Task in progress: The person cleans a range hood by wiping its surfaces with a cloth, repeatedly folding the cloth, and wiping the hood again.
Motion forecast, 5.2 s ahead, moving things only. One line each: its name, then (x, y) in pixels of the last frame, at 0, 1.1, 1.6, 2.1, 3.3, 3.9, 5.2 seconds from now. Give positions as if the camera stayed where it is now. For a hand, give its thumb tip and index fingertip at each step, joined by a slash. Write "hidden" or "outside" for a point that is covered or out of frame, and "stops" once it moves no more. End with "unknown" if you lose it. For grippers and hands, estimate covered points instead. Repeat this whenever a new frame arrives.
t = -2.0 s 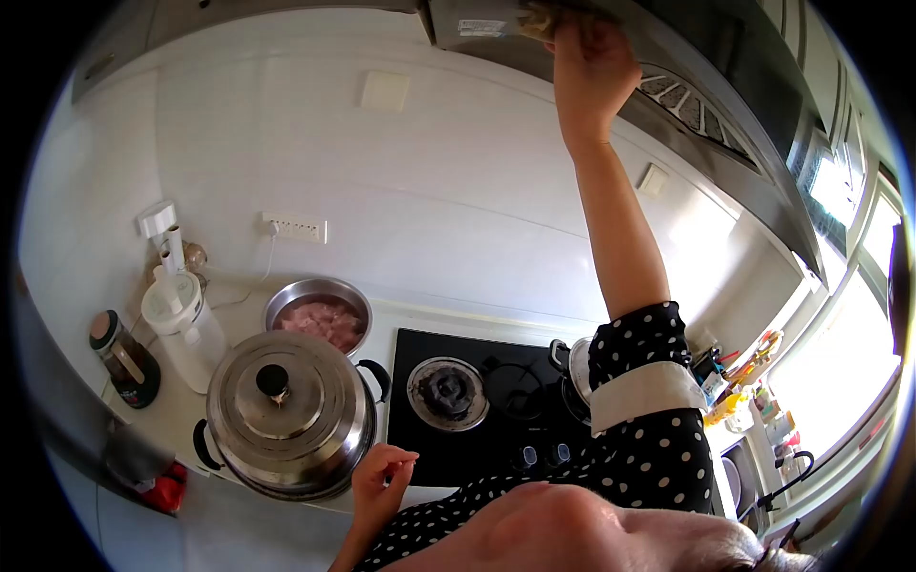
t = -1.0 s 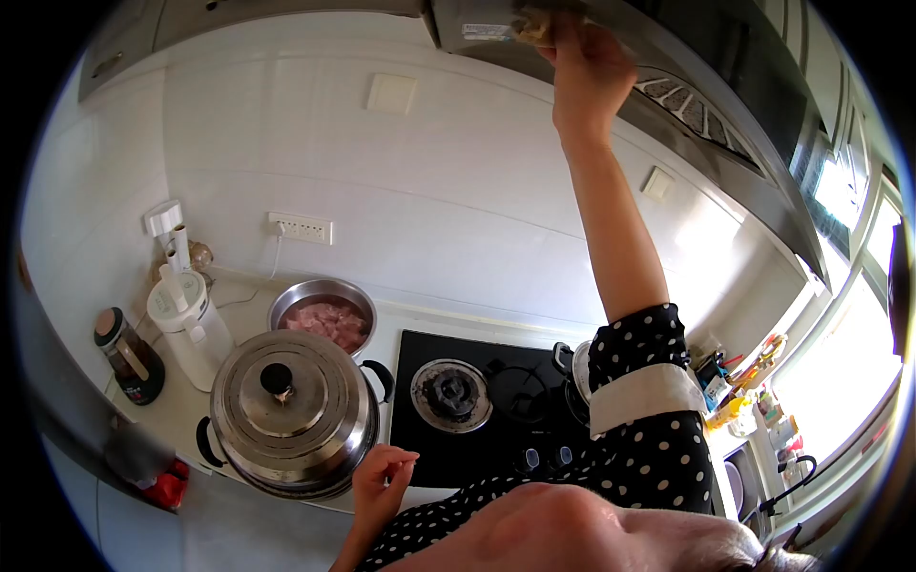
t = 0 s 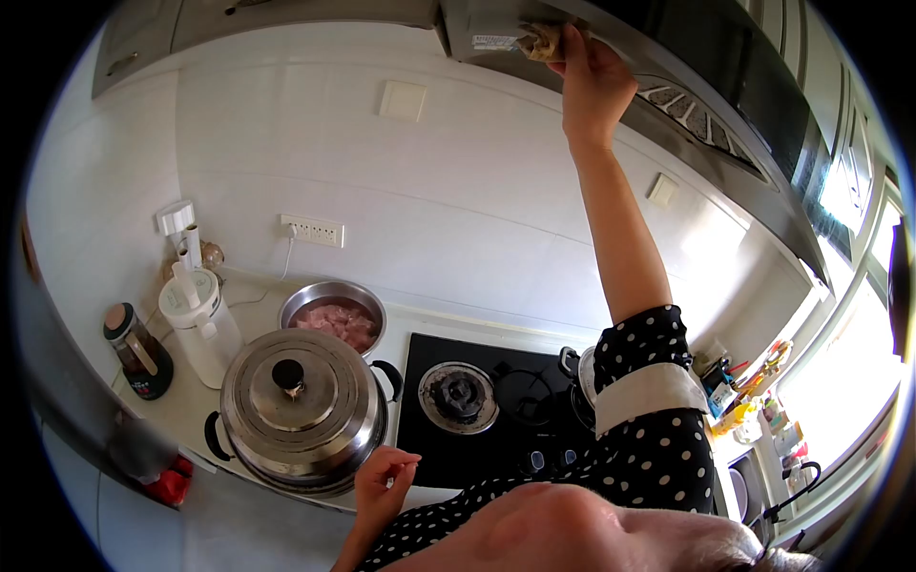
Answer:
stained beige wiping cloth: (542, 43) (537, 41) (530, 35) (553, 41) (562, 361) (741, 228) hidden
left hand: (413, 467)/(416, 461) (408, 466)/(411, 460) (414, 467)/(417, 461) (428, 458)/(431, 452) (544, 364)/(544, 359) (525, 387)/(527, 380) (490, 409)/(493, 405)
right hand: (569, 29)/(562, 37) (568, 28)/(558, 36) (570, 28)/(570, 24) (576, 35)/(579, 23) (572, 354)/(565, 333) (741, 233)/(736, 222) (729, 125)/(736, 129)

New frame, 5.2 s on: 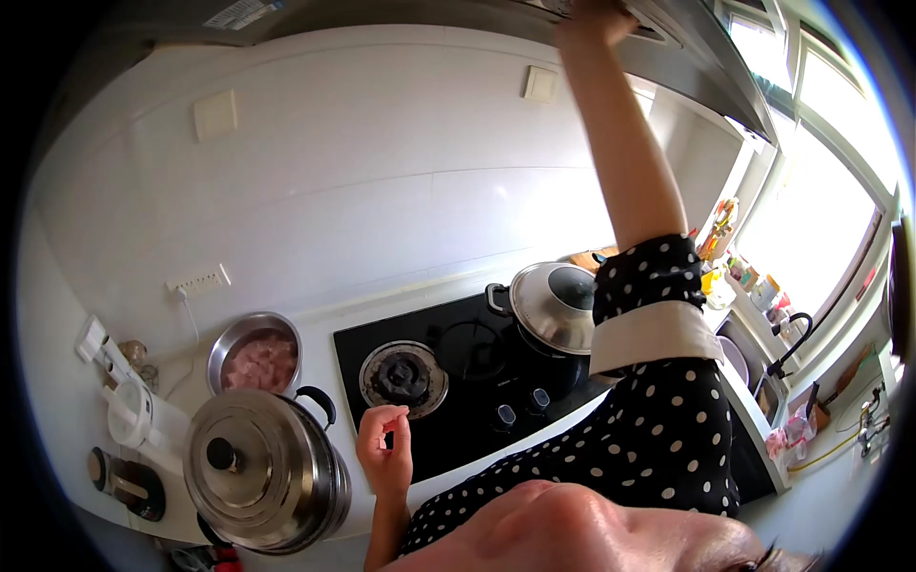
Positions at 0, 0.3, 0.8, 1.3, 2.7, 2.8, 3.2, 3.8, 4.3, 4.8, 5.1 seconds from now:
stained beige wiping cloth: hidden hidden hidden hidden (641, 25) (640, 21) (447, 45) hidden hidden hidden hidden
left hand: (404, 418)/(404, 414) (409, 424)/(410, 419) (437, 418)/(438, 414) (429, 413)/(430, 409) (454, 413)/(455, 409) (444, 414)/(444, 411) (454, 413)/(455, 408) (491, 373)/(491, 369) (463, 373)/(464, 369) (453, 363)/(454, 360) (453, 361)/(454, 358)
right hand: outside (642, 17)/(651, 21) (643, 20)/(649, 20) (608, 2)/outside (638, 23)/(644, 23) (637, 22)/(639, 20) (463, 55)/(445, 38) (597, 20)/(591, 15) (591, 10)/(592, 6) (582, 16)/(577, 6) (572, 1)/outside

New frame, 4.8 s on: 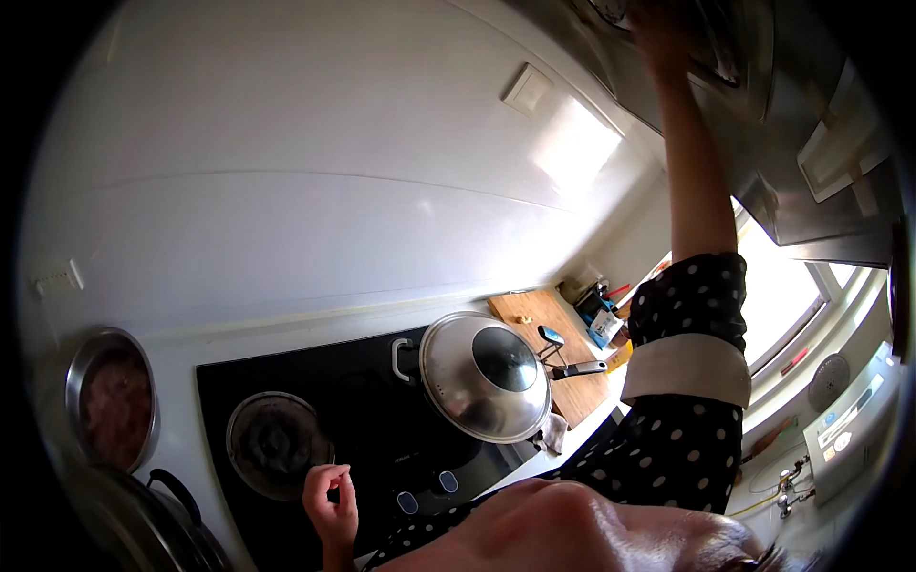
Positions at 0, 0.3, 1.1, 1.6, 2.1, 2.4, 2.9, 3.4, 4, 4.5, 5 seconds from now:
stained beige wiping cloth: hidden hidden (525, 289) (609, 81) hidden hidden hidden outside hidden hidden hidden
left hand: (346, 475)/(347, 472) (345, 470)/(346, 467) (531, 301)/(490, 254) (620, 69)/(596, 55) (594, 6)/(600, 9) (648, 25)/(644, 23) (640, 32)/(640, 15) outside (675, 40)/(675, 26) (654, 2)/outside outside
right hand: (638, 27)/(638, 13) (650, 3)/outside (533, 274)/(514, 268) (696, 399)/(699, 382) (616, 458)/(612, 453) (593, 451)/(588, 447) (575, 448)/(570, 445) (587, 453)/(582, 450) (589, 449)/(584, 446) (592, 455)/(588, 451) (591, 457)/(587, 453)

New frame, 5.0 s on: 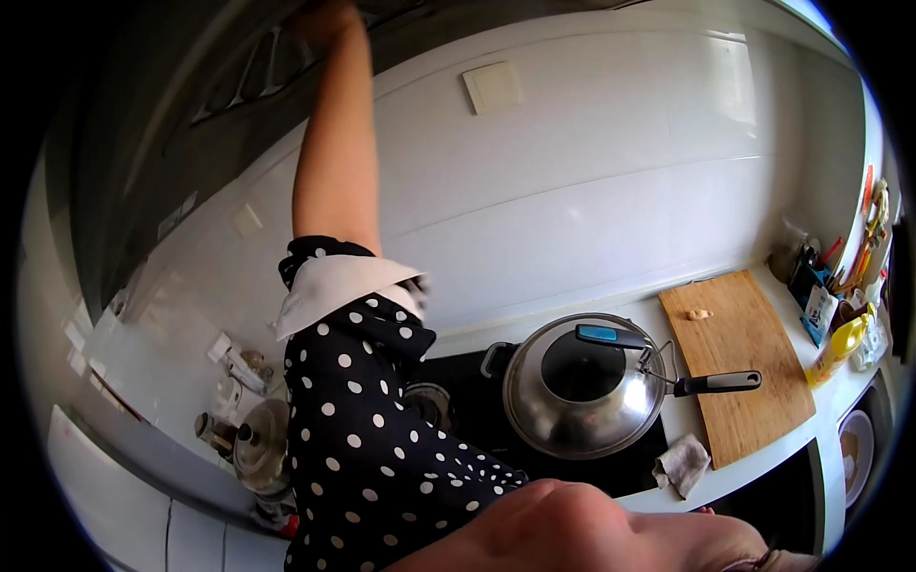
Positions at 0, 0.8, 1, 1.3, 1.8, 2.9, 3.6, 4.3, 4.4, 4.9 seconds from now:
stained beige wiping cloth: hidden hidden hidden hidden hidden hidden hidden hidden (203, 120) (288, 250)
left hand: outside (263, 75)/(261, 70) (263, 62)/(265, 55) (267, 52)/(274, 43) (253, 97)/(258, 89) (273, 58)/(279, 44) (240, 99)/(238, 103) (230, 102)/(231, 103) (221, 124)/(222, 120) (270, 253)/(281, 225)
right hand: (707, 516)/(707, 508) (685, 484)/(686, 478) (677, 488)/(678, 483) (674, 485)/(675, 480) (673, 481)/(674, 477) (673, 477)/(676, 471) (677, 477)/(681, 470) (672, 479)/(675, 473) stops

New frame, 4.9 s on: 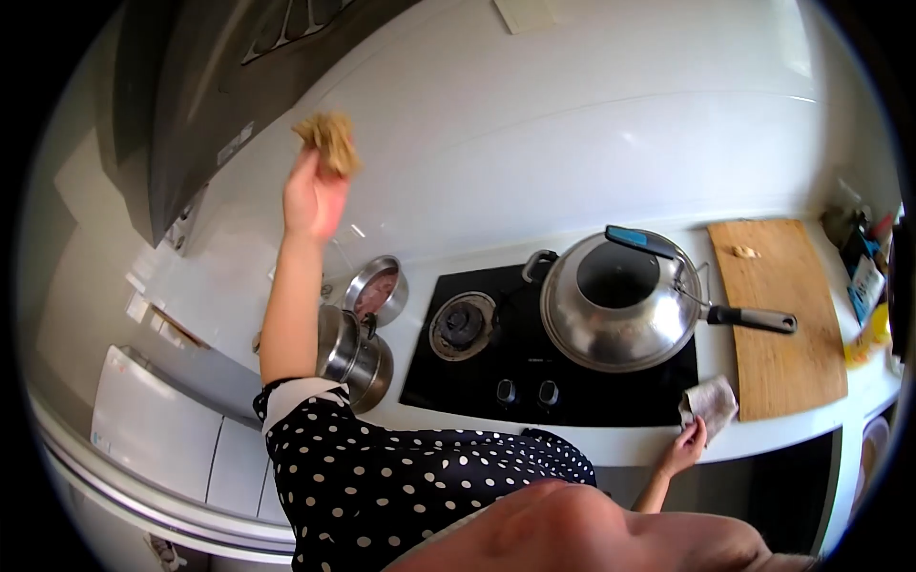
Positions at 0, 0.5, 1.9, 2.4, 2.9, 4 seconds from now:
stained beige wiping cloth: (329, 143) (640, 513) hidden hidden hidden hidden
left hand: (314, 145)/(324, 125) (642, 497)/(651, 503) unknown
right hand: (696, 425)/(699, 418) (639, 528)/(661, 505) unknown

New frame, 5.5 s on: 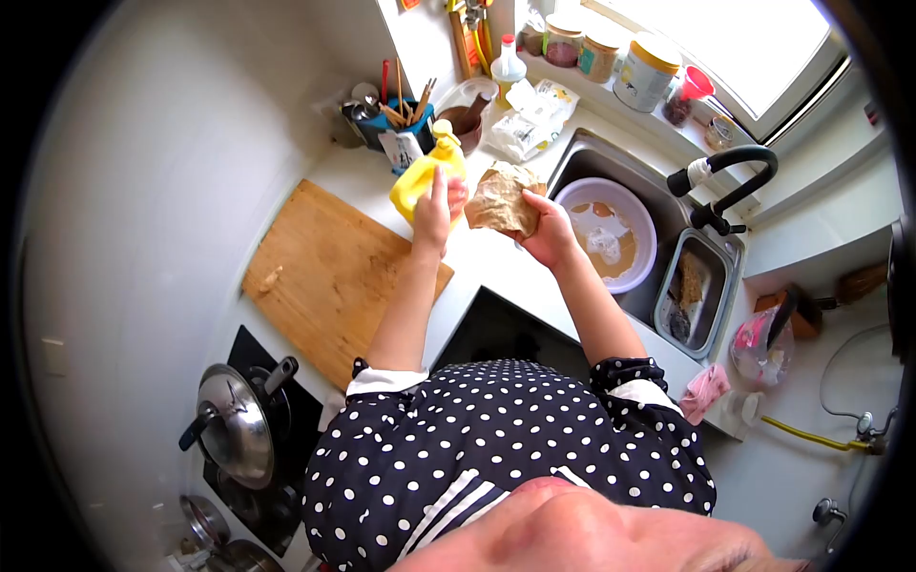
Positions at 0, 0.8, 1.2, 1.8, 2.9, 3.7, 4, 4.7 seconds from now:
stained beige wiping cloth: (504, 200) (438, 401) (444, 426) (506, 412) (509, 380) (489, 387) (454, 411) (340, 560)
left hand: (437, 169)/(463, 180) (441, 407)/(451, 398) (430, 430)/(439, 421) (486, 415)/(498, 402) (462, 376)/(473, 370) (497, 398)/(490, 399) (471, 419)/(464, 420) (324, 562)/(329, 557)
right hand: (526, 191)/(504, 182) (455, 399)/(451, 410) (443, 435)/(429, 434) (512, 421)/(492, 406) (545, 369)/(514, 364) (498, 384)/(475, 385) (469, 405)/(451, 408) (331, 555)/(327, 558)

